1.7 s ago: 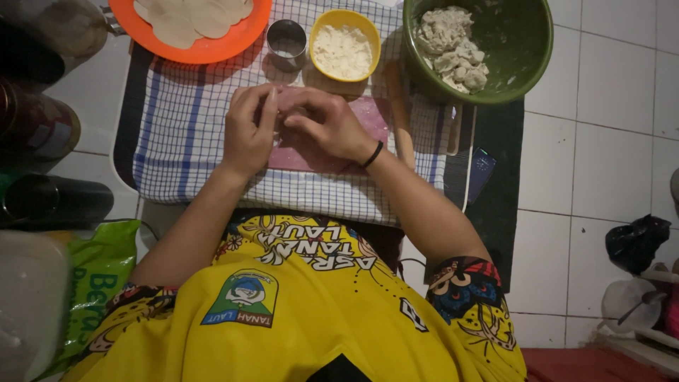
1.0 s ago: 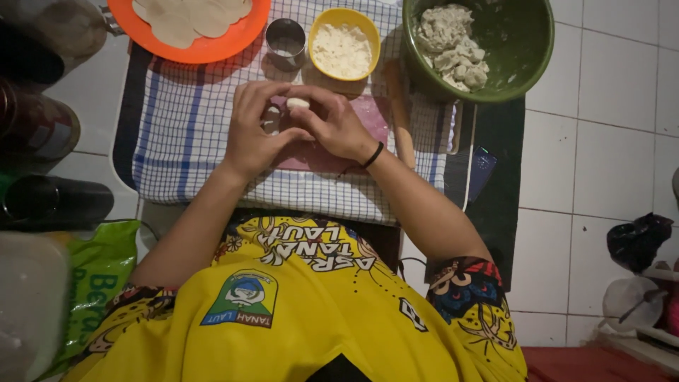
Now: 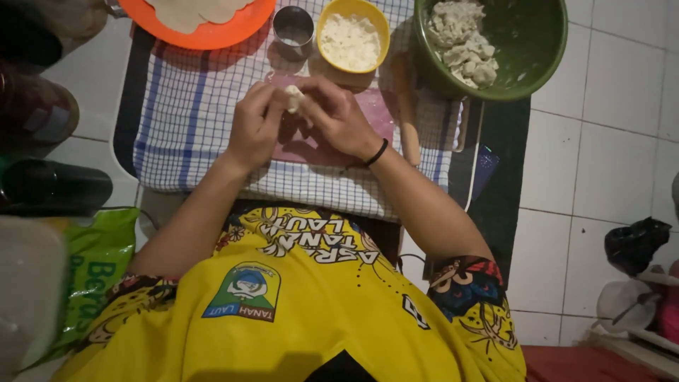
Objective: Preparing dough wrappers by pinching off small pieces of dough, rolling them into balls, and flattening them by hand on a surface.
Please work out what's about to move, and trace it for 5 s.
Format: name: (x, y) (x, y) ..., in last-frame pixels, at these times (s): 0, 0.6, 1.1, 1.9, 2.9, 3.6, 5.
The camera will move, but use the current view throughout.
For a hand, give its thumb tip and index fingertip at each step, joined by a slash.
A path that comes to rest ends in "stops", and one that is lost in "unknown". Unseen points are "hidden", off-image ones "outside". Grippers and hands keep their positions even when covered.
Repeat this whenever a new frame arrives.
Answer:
small piece of dough: (293, 99) (304, 86) (309, 81) (292, 98) (325, 93) hidden (316, 83)
left hand: (284, 92)/(293, 109) (283, 96)/(289, 94) (283, 90)/(274, 106) (301, 100)/(296, 89) (319, 83)/(317, 90) (323, 82)/(314, 99) (303, 74)/(310, 87)
right hand: (300, 102)/(290, 88) (306, 95)/(301, 83) (313, 86)/(308, 76) (292, 110)/(288, 109) (334, 83)/(325, 102) (329, 85)/(321, 92) (310, 99)/(305, 104)

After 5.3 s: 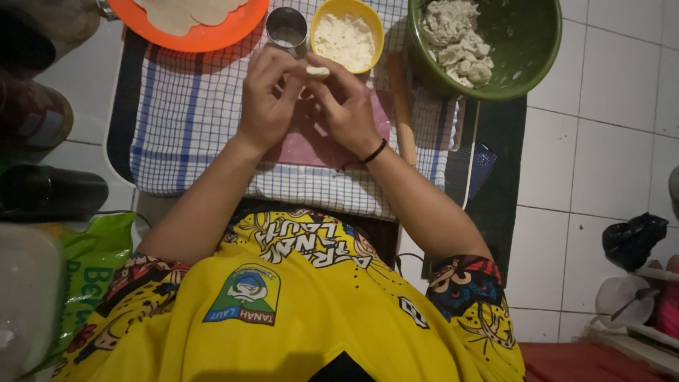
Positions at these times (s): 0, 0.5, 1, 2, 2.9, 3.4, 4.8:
small piece of dough: (317, 72) (301, 83) (296, 83) (297, 69) (297, 83) (291, 79) (301, 76)
left hand: (307, 70)/(308, 77) (303, 91)/(302, 80) (297, 87)/(290, 84) (283, 59)/(292, 54) (308, 88)/(300, 83) (293, 78)/(292, 65) (301, 87)/(297, 77)
right hand: (308, 88)/(310, 56) (302, 94)/(297, 85) (300, 108)/(290, 65) (303, 88)/(298, 75) (302, 97)/(295, 89) (293, 102)/(290, 80) (303, 89)/(300, 74)

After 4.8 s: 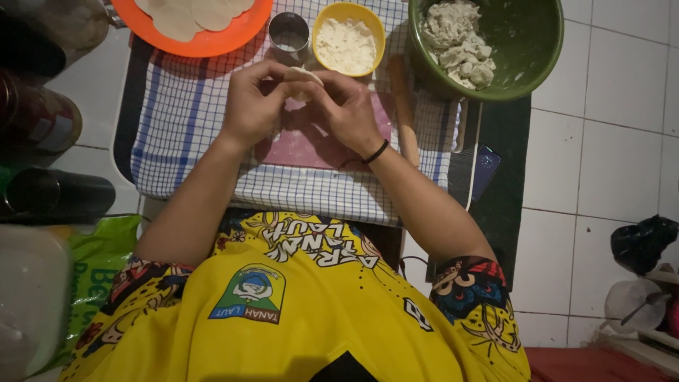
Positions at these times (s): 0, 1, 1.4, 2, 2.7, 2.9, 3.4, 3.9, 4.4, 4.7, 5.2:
small piece of dough: (304, 79) (293, 78) (307, 77) (304, 77) (305, 82) (299, 75) (301, 84) (307, 82) (315, 93) (318, 87) (301, 83)
left hand: (304, 89)/(301, 79) (289, 66)/(288, 62) (308, 95)/(307, 66) (304, 86)/(300, 63) (301, 84)/(299, 78) (293, 72)/(294, 57) (300, 81)/(290, 57) (302, 85)/(291, 51) (297, 72)/(298, 71) (315, 115)/(313, 71) (298, 86)/(295, 81)
right hand: (307, 91)/(304, 76) (298, 112)/(301, 57) (308, 94)/(309, 68) (308, 91)/(311, 68) (307, 93)/(306, 78) (310, 96)/(306, 66) (305, 106)/(300, 68) (305, 105)/(303, 63) (307, 98)/(300, 88) (304, 95)/(299, 83) (323, 86)/(317, 56)

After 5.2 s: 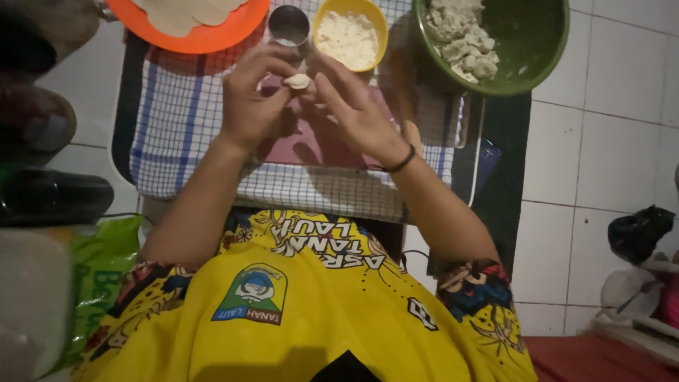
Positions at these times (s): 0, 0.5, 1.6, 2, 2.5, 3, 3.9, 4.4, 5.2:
small piece of dough: (298, 82) (319, 113) (320, 108) (310, 85) (307, 83) (312, 97) (312, 112) (299, 102) (309, 104)
left hand: (295, 85)/(292, 80) (319, 123)/(320, 114) (324, 112)/(325, 103) (319, 90)/(312, 85) (316, 88)/(309, 74) (319, 95)/(305, 90) (296, 99)/(299, 93) (287, 67)/(299, 72) (286, 65)/(300, 67)
right hand: (321, 84)/(314, 54) (324, 78)/(327, 31) (373, 13)/(349, 16) (390, 18)/(360, 23) (338, 51)/(339, 27) (332, 72)/(308, 93) (308, 120)/(294, 109) (304, 123)/(290, 88) (301, 113)/(291, 113)

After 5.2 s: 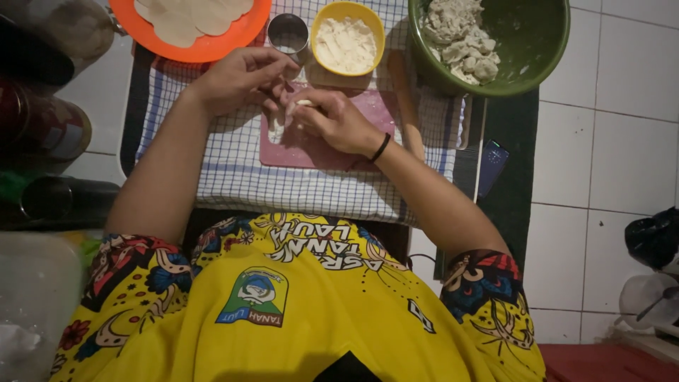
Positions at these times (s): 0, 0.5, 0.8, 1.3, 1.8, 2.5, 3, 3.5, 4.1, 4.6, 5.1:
small piece of dough: (303, 105) (302, 112) (297, 110) (294, 125) (299, 110) (295, 119) (299, 110) (300, 106) (303, 102) hidden hidden
right hand: (296, 114)/(286, 114) (295, 120)/(282, 111) (296, 119)/(285, 114) (299, 129)/(284, 105) (299, 111)/(277, 94) (292, 127)/(277, 114) (296, 115)/(283, 111) (297, 117)/(310, 141) (295, 110)/(286, 87) (291, 107)/(284, 105) (307, 113)/(322, 140)

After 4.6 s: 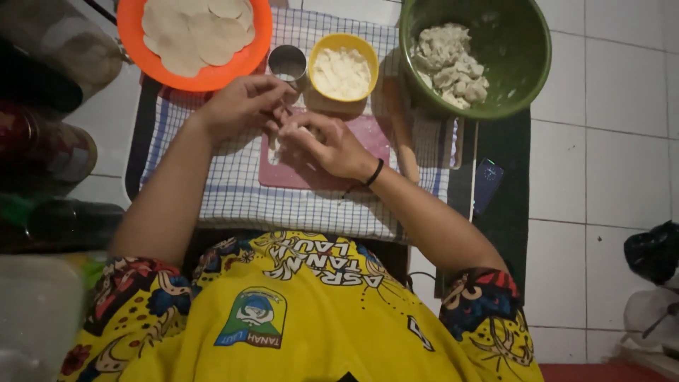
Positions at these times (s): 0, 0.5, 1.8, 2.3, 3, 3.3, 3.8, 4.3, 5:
small piece of dough: hidden hidden (333, 157) (325, 155) (312, 152) hidden hidden hidden (327, 145)
left hand: (282, 88)/(292, 92) (283, 90)/(292, 93) (302, 100)/(315, 107) (303, 100)/(314, 106) (317, 107)/(318, 128) (311, 102)/(316, 122) (308, 102)/(319, 117) (307, 100)/(322, 112) (307, 105)/(325, 115)
right hand: (292, 135)/(285, 132) (308, 139)/(323, 164) (313, 162)/(319, 156) (311, 161)/(319, 162) (298, 159)/(301, 149) (300, 155)/(313, 159) (308, 144)/(325, 158) (304, 144)/(300, 135) (314, 145)/(310, 149)

